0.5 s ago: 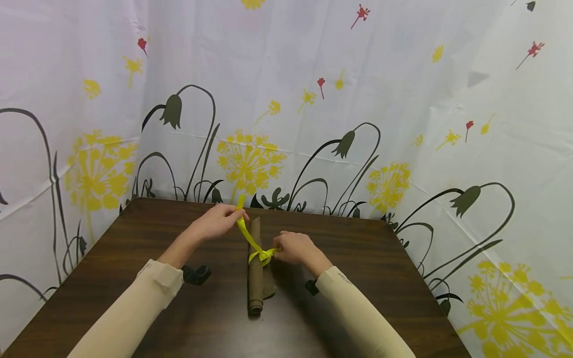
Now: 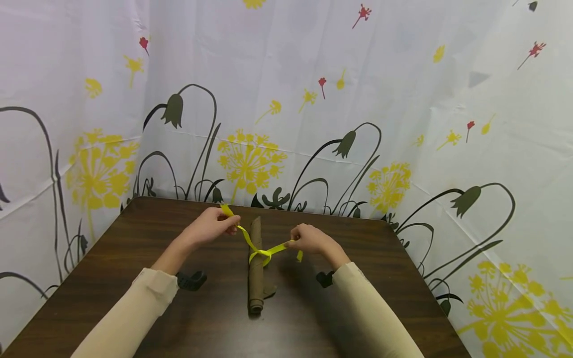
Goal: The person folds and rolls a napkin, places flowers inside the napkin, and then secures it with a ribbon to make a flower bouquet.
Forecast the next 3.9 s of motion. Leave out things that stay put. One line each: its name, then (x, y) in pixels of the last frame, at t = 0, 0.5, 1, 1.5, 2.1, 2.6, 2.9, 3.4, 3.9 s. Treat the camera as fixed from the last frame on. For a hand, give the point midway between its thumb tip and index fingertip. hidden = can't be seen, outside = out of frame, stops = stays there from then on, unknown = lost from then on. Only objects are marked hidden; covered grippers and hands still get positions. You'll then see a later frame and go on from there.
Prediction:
left hand: (230, 222) (215, 223) (201, 233) (187, 244) (176, 252) (173, 256) (169, 265) (169, 297) (180, 328)
right hand: (280, 246) (291, 242) (302, 242) (304, 247) (309, 257) (311, 258) (310, 264) (308, 289) (297, 314)

